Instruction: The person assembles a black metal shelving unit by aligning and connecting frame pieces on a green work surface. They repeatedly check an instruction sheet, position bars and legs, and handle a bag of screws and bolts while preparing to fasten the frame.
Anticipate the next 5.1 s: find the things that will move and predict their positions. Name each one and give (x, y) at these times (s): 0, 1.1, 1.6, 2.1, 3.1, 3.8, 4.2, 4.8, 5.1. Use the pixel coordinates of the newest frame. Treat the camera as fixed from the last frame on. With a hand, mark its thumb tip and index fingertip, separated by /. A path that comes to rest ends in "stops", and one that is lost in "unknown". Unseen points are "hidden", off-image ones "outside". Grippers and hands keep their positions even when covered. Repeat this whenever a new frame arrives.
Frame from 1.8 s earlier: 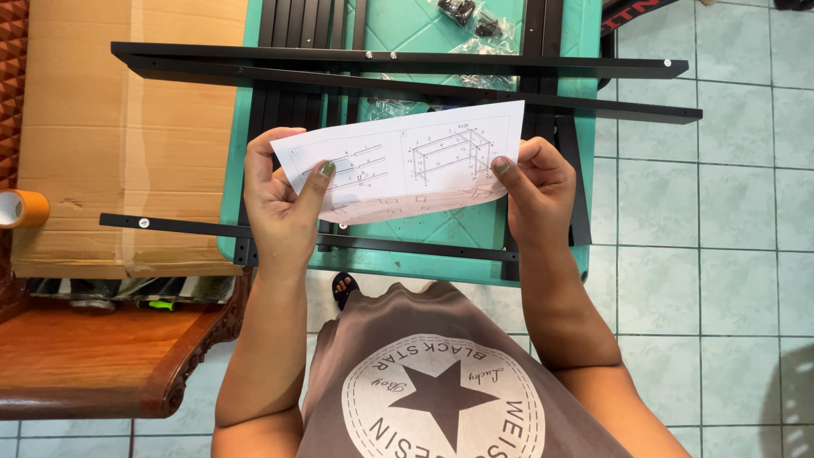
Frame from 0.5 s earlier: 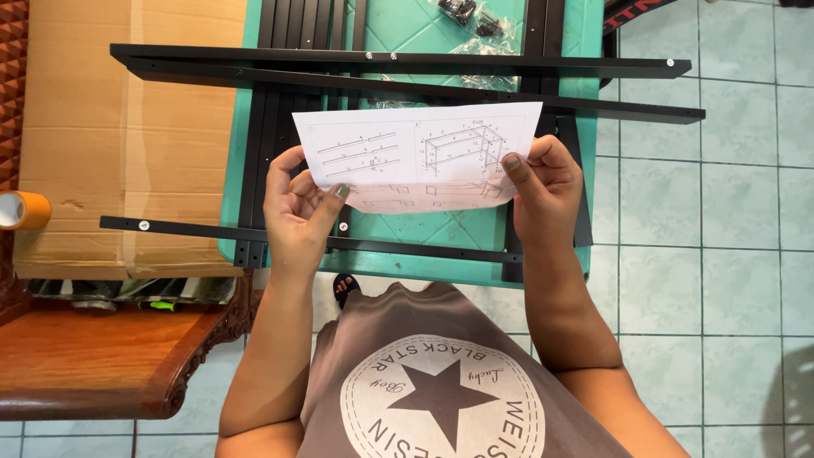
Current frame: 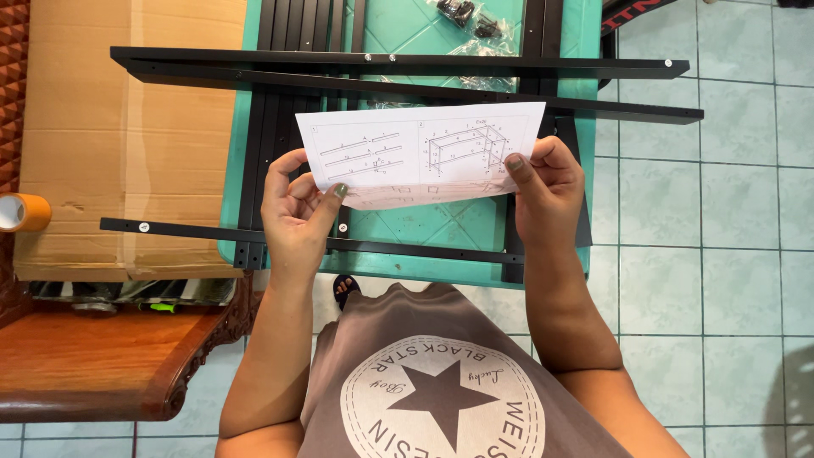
white instruction sheet: (420, 156) (422, 170) (404, 164) (407, 170) (386, 196) stops
left hand: (341, 187)/(313, 154) (341, 182)/(315, 153) (334, 156)/(308, 133) (347, 154)/(336, 141) (347, 188)/(343, 177) (362, 229)/(344, 242) (356, 233)/(369, 220) (396, 238)/(402, 221) (394, 237)/(398, 218)
right hand: (515, 156)/(521, 160) (516, 157)/(524, 163) (480, 169)/(485, 161) (476, 171)/(480, 163) (481, 224)/(481, 221) (462, 239)/(454, 238) (462, 228)/(460, 221) (483, 210)/(488, 188) (481, 207)/(487, 180)

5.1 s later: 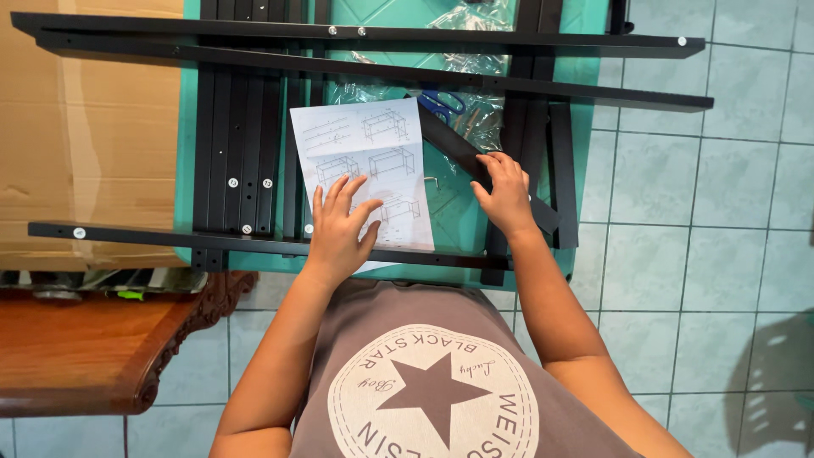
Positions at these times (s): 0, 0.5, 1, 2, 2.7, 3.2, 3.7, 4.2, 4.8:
short black metal tube: (563, 173) (563, 173) (563, 173) (563, 173) (563, 173) (563, 173) (563, 173) (580, 186) (651, 204)
left hand: (376, 225)/(380, 205) (377, 229)/(381, 209) (379, 228)/(384, 208) (395, 187)/(386, 130) (400, 182)/(395, 130) (448, 242)/(455, 205) (436, 268)/(455, 241) (440, 263)/(457, 241) (440, 262)/(458, 238)
right hand: (473, 186)/(480, 157) (473, 185)/(479, 150) (474, 186)/(483, 151) (451, 183)/(452, 165) (442, 189)/(440, 174) (549, 200)/(550, 192) (547, 251)/(547, 248) (556, 246)/(580, 230) (607, 274)/(591, 260)

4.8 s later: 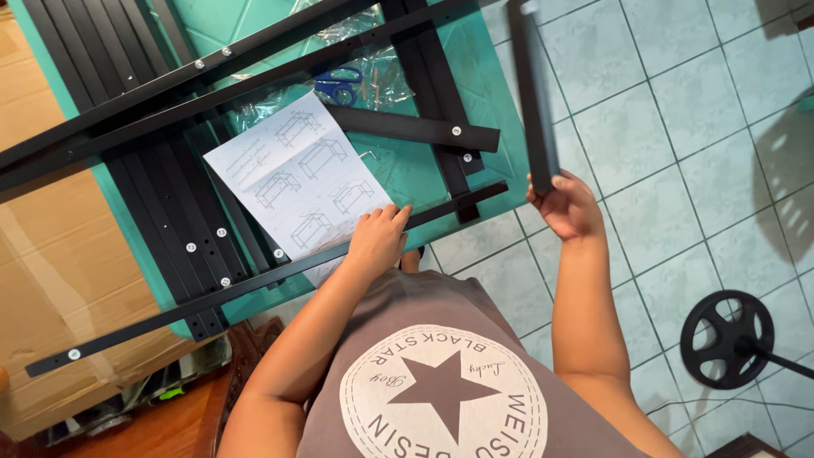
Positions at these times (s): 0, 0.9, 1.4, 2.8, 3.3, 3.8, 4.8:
short black metal tube: (534, 95) (518, 57) (541, 22) (610, 18) (496, 64) (415, 113) (394, 112)
medium wide black metal bar with sticker: (411, 129) (411, 129) (415, 131) (461, 130) (288, 175) (270, 206) (229, 204)
left hand: (402, 237)/(408, 207) (407, 189)/(408, 158) (403, 143)/(419, 110) (470, 145)/(503, 113) (306, 185)/(306, 147) (285, 219)/(295, 186) (236, 221)/(254, 191)
right hand: (556, 179)/(538, 172) (518, 127)/(505, 113) (538, 101)/(525, 90) (639, 62)/(575, 68) (542, 93)/(489, 104) (469, 144)/(433, 147) (456, 147)/(422, 151)

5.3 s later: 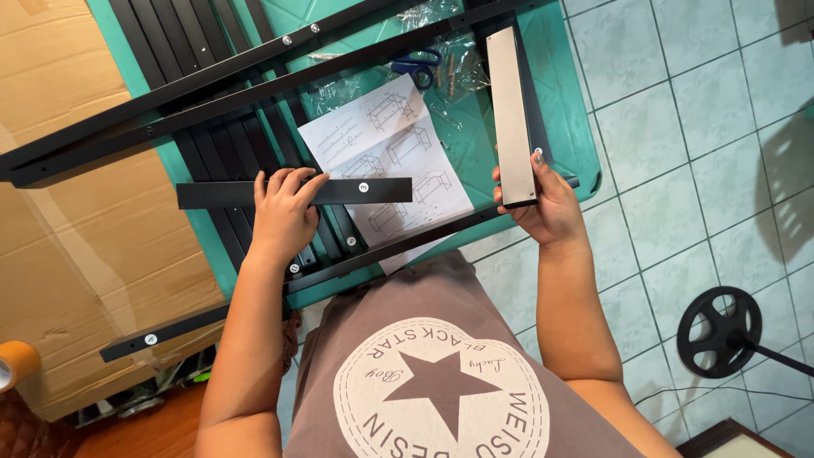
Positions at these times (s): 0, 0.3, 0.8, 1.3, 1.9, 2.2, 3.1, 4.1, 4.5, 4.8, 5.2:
short black metal tube: (513, 117) (514, 117) (515, 117) (515, 114) (502, 111) (491, 115) (507, 108) (546, 93) (546, 95) (549, 93) (510, 102)
medium wide black metal bar with sticker: (295, 192) (295, 192) (295, 193) (293, 195) (275, 213) (279, 214) (283, 212) stops
left hand: (307, 209)/(324, 177) (312, 210)/(328, 176) (317, 211)/(333, 176) (331, 212)/(342, 178) (376, 218)/(382, 184) (389, 217)/(392, 186) (395, 215)/(396, 189) (414, 220)/(417, 194) (415, 222)/(418, 196) (415, 223)/(418, 197) (419, 228)/(423, 202)
right hand: (542, 151)/(502, 151) (545, 151)/(504, 151) (545, 152)/(504, 151) (530, 161)/(508, 159) (531, 173)/(540, 137) (529, 172)/(538, 136) (538, 167)/(548, 134) (553, 159)/(575, 134) (553, 162)/(575, 136) (560, 164)/(582, 134) (534, 168)/(550, 136)

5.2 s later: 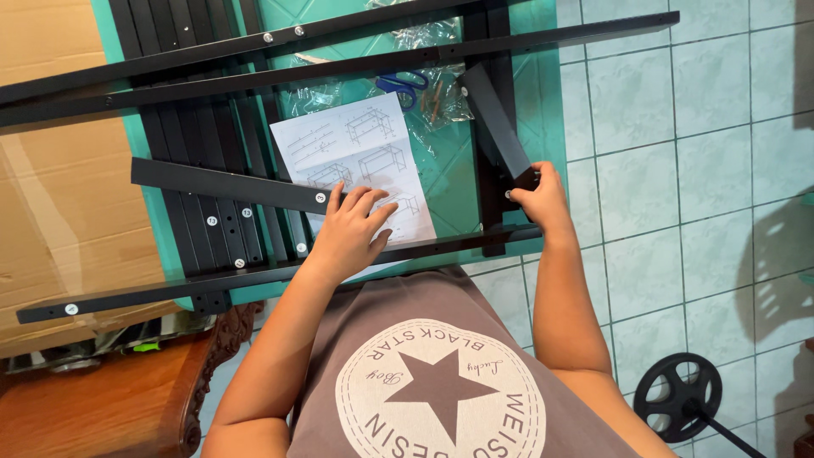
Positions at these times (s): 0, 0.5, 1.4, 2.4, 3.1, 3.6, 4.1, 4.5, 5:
short black metal tube: (500, 126) (535, 120) (512, 129) (514, 125) (549, 127) (546, 128) (543, 137) stops
right hand: (513, 195)/(533, 166) (526, 178)/(526, 160) (525, 196)/(539, 166) (526, 192)/(541, 162) (534, 191)/(562, 173) (535, 187)/(564, 164) (517, 167)/(536, 137) (510, 168)/(529, 137) (506, 168)/(523, 137)

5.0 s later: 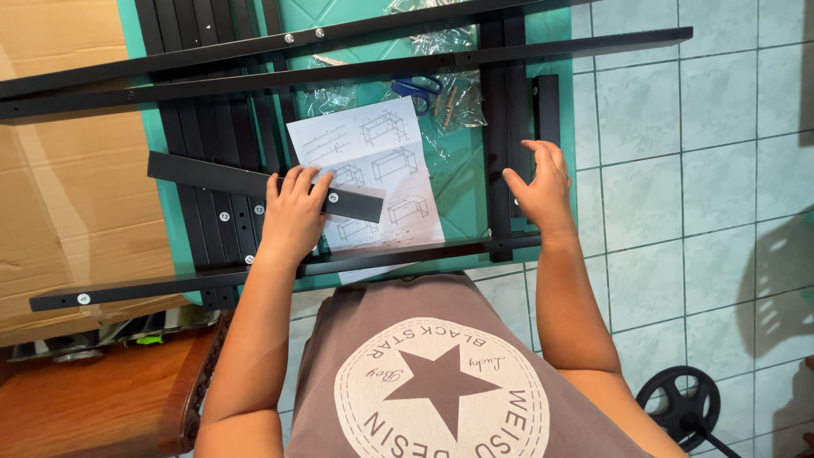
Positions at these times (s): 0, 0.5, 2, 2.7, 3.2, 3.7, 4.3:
medium wide black metal bar with sticker: (265, 187) (268, 186) (293, 195) (289, 188) (322, 194) (380, 158) (395, 153)
left hand: (320, 215)/(330, 173) (320, 214)/(329, 176) (344, 220)/(367, 188) (336, 217)/(360, 188) (373, 217)/(403, 193) (412, 224)/(433, 200) (406, 266)/(408, 237)
right hand: (508, 173)/(525, 144) (501, 170)/(513, 145) (444, 198)/(444, 181) (447, 202)/(446, 183) (408, 240)/(411, 192) (443, 217)/(450, 185) (445, 214)/(455, 189)

